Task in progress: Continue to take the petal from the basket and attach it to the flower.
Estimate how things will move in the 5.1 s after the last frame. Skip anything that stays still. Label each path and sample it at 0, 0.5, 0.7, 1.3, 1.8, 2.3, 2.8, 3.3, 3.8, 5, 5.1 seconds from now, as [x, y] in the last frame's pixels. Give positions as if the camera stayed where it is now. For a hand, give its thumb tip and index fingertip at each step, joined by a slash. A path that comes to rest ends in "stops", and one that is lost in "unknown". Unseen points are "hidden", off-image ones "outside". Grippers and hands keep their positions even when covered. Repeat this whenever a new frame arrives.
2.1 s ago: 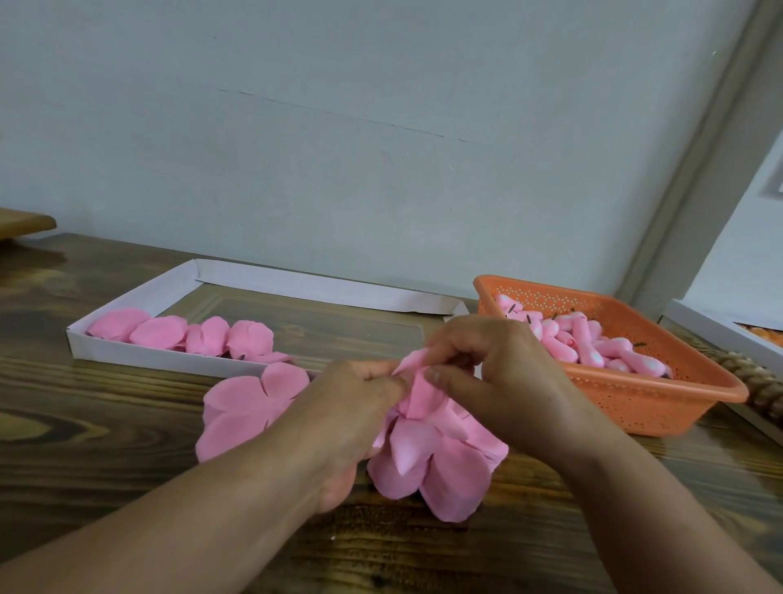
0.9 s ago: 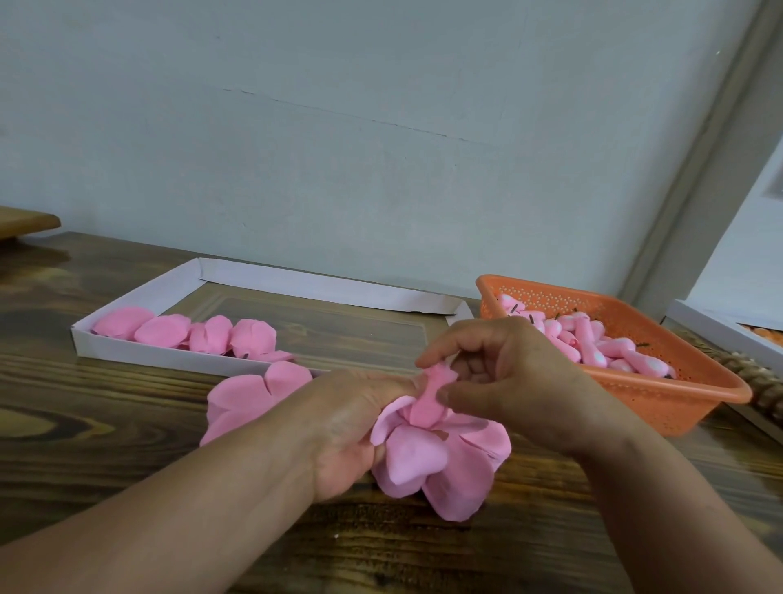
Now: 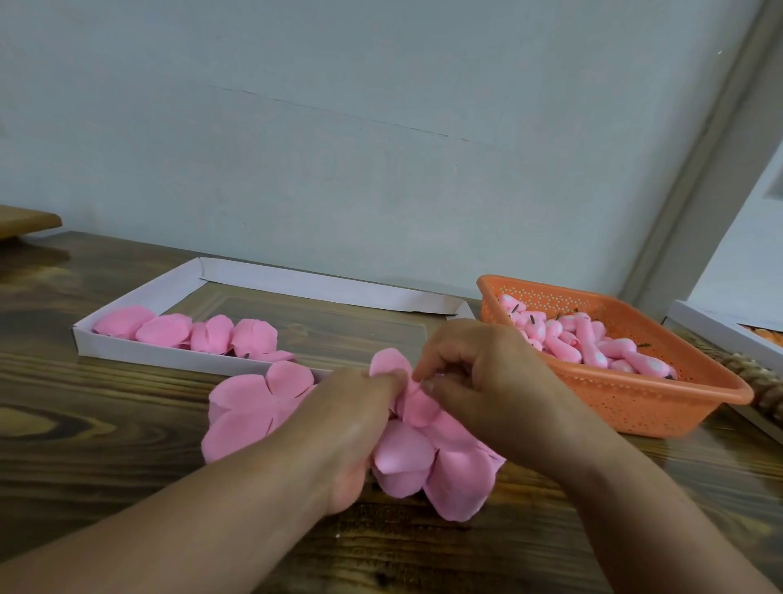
pink fabric rose bud: [416, 404] [432, 408] [434, 407] [439, 405] [443, 403] [447, 406] [441, 398] [451, 388] [448, 388] [450, 403] [451, 404]
left hand: [403, 377]/[422, 396] [419, 386]/[446, 420] [457, 343]/[467, 414] [446, 382]/[443, 382] [449, 386]/[454, 388] [452, 392]/[458, 397] [443, 388]/[457, 393] [436, 368]/[466, 385] [389, 421]/[443, 379] [439, 429]/[454, 385] [448, 426]/[445, 395]
right hand: [426, 378]/[409, 389] [429, 376]/[400, 361] [435, 373]/[434, 376] [450, 374]/[444, 378] [463, 382]/[438, 371] [454, 380]/[446, 377] [445, 371]/[447, 363] [465, 372]/[458, 366] [470, 371]/[454, 368] [465, 378]/[448, 377] [463, 379]/[449, 380]

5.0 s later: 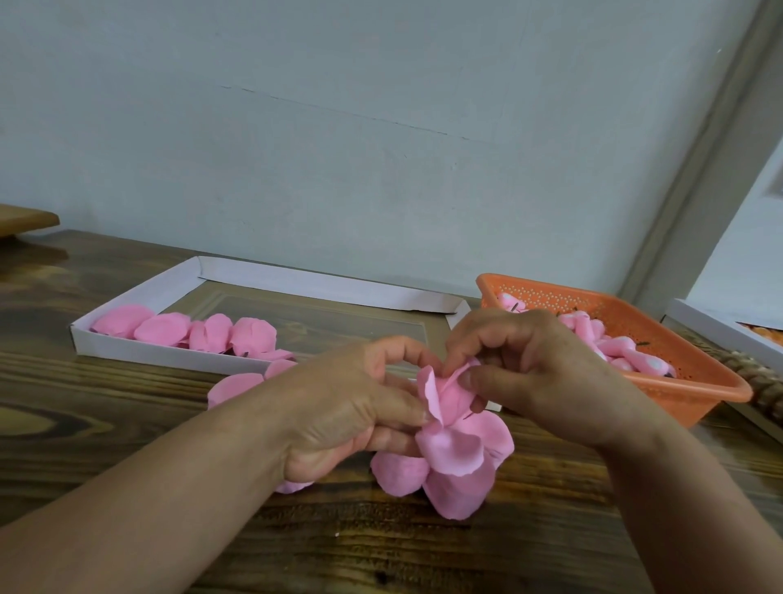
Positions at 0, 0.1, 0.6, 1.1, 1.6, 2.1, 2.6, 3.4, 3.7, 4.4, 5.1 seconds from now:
pink fabric rose bud: [450, 402] [451, 402] [435, 416] [430, 419] [437, 391] [440, 385] [442, 386] [424, 350] [421, 349] [420, 348] [423, 353]
left hand: [439, 428]/[454, 383] [448, 424]/[445, 394] [444, 407]/[434, 402] [447, 405]/[442, 388] [423, 379]/[427, 359] [437, 380]/[458, 364] [441, 376]/[472, 387] [427, 347]/[461, 351] [425, 343]/[451, 352] [403, 352]/[453, 343] [418, 348]/[456, 348]
right hand: [465, 377]/[448, 375] [463, 378]/[449, 379] [452, 399]/[436, 396] [443, 404]/[420, 398] [455, 377]/[444, 371] [445, 367]/[440, 361] [446, 361]/[437, 359] [432, 404]/[424, 370] [420, 394]/[401, 364] [426, 380]/[402, 346] [431, 378]/[405, 360]

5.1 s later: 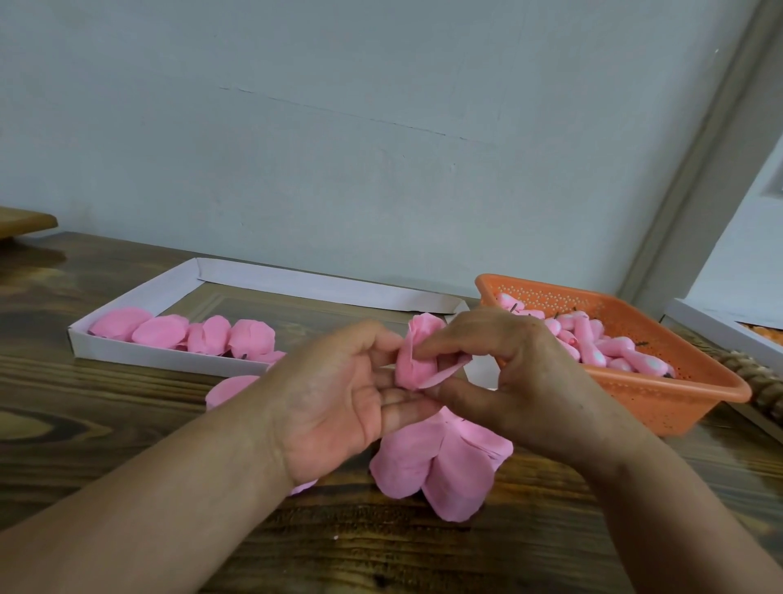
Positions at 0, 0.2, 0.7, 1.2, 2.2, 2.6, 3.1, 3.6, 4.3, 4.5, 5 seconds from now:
pink fabric rose bud: [421, 355] [425, 351] [422, 349] [434, 361] [433, 372] [437, 369] [440, 381] [443, 384] [434, 368] [437, 367] [430, 352]
left hand: [415, 350]/[454, 350] [435, 377]/[462, 358] [427, 372]/[451, 370] [436, 383]/[468, 388] [444, 396]/[470, 400] [441, 396]/[473, 406] [427, 390]/[452, 376] [442, 405]/[459, 402] [447, 392]/[477, 392] [465, 350]/[488, 359] [460, 393]/[476, 384]
right hand: [428, 380]/[403, 362] [430, 379]/[401, 362] [449, 388]/[450, 360] [472, 379]/[417, 338] [428, 381]/[426, 376] [446, 357]/[442, 366] [442, 365]/[434, 376] [444, 360]/[445, 367] [447, 348]/[453, 352] [451, 345]/[457, 349] [442, 333]/[449, 344]

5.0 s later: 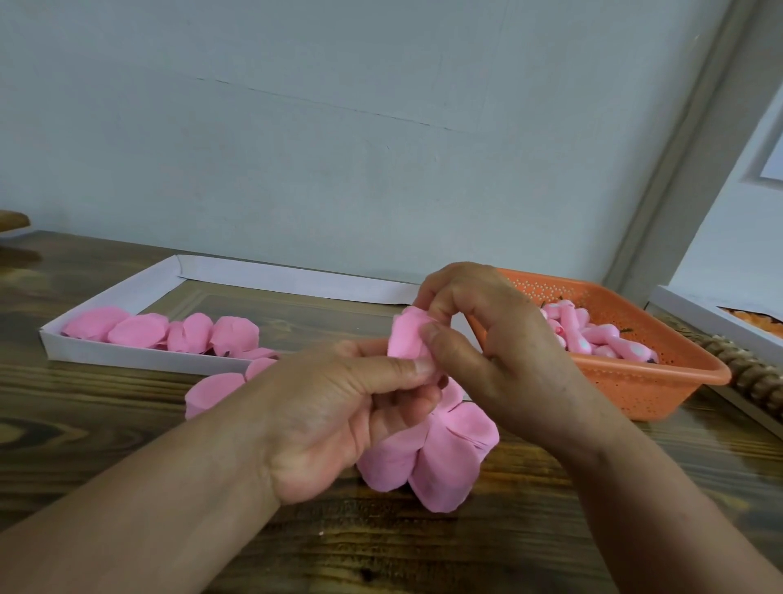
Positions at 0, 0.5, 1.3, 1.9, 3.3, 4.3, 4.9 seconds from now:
pink fabric rose bud: [411, 343] [408, 345] [407, 352] [419, 371] [411, 377] [420, 359] [420, 368]
left hand: [440, 384]/[457, 374] [416, 367]/[429, 377] [428, 360]/[429, 376] [421, 389]/[441, 405] [426, 399]/[436, 401] [420, 375]/[450, 379] [423, 372]/[451, 381]
right hand: [424, 324]/[431, 334] [442, 388]/[433, 367] [439, 353]/[444, 370] [452, 375]/[450, 374] [405, 366]/[389, 350] [430, 347]/[423, 316] [433, 359]/[426, 352]

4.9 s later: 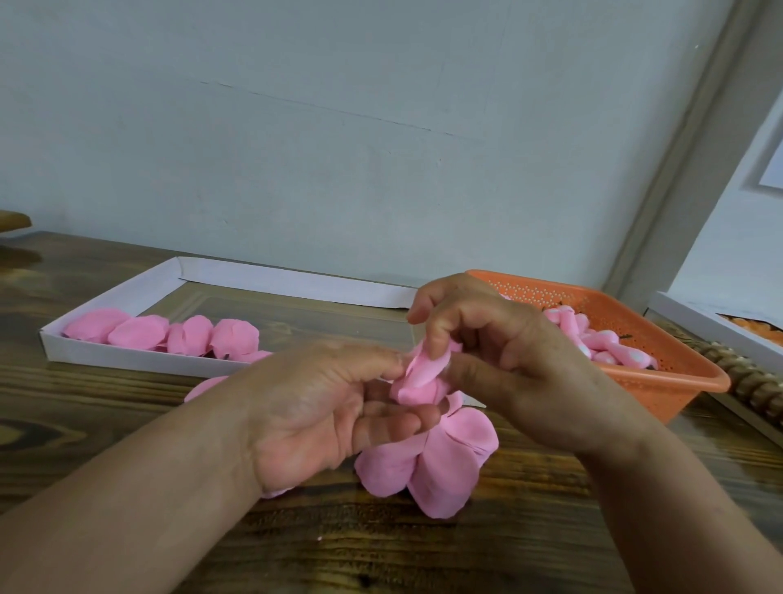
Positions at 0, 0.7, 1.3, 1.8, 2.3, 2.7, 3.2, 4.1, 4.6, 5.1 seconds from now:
pink fabric rose bud: [421, 374] [423, 364] [422, 373] [425, 373] [434, 373] [438, 396] hidden hidden [378, 323] [346, 325]
left hand: [424, 377]/[451, 387] [412, 353]/[454, 371] [425, 371]/[455, 382] [438, 380]/[458, 386] [439, 393]/[460, 389] [425, 374]/[443, 381] unknown
right hand: [433, 364]/[427, 357] [440, 357]/[434, 344] [431, 358]/[418, 343] [416, 346]/[421, 349] [431, 336]/[429, 332] [428, 345]/[417, 305] unknown

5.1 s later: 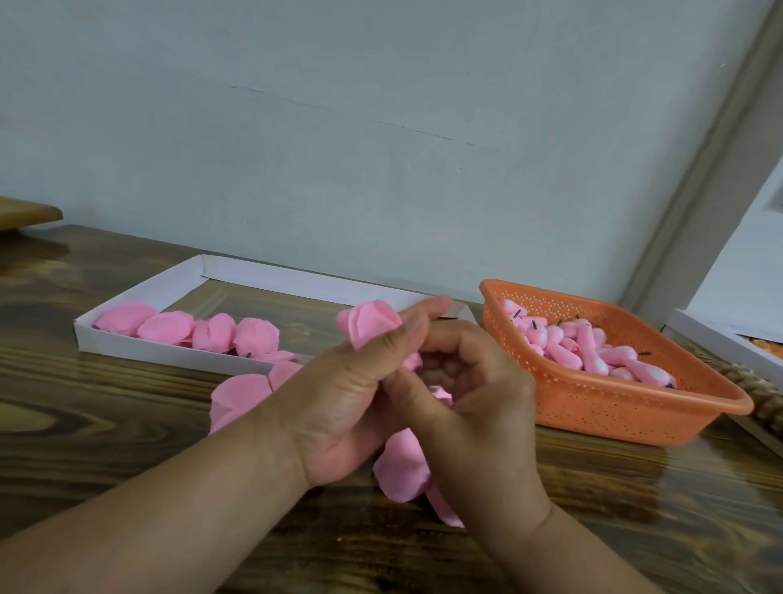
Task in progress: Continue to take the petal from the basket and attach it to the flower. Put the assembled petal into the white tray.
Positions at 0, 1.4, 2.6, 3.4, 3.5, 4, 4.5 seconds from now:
pink fabric rose bud: [377, 331] [302, 268] [306, 308] [327, 330] [334, 331] [318, 339] [291, 338]
left hand: [425, 313]/[462, 309] [331, 243]/[340, 261] [325, 275]/[306, 313] [360, 289]/[331, 325] [365, 302]/[332, 332] [340, 320]/[312, 342] [318, 311]/[294, 331]
right hand: [385, 360]/[398, 348] [471, 328]/[478, 324] [494, 317]/[506, 307] [479, 329]/[489, 317] [480, 330]/[490, 316] [479, 330]/[486, 318] [472, 334]/[480, 326]

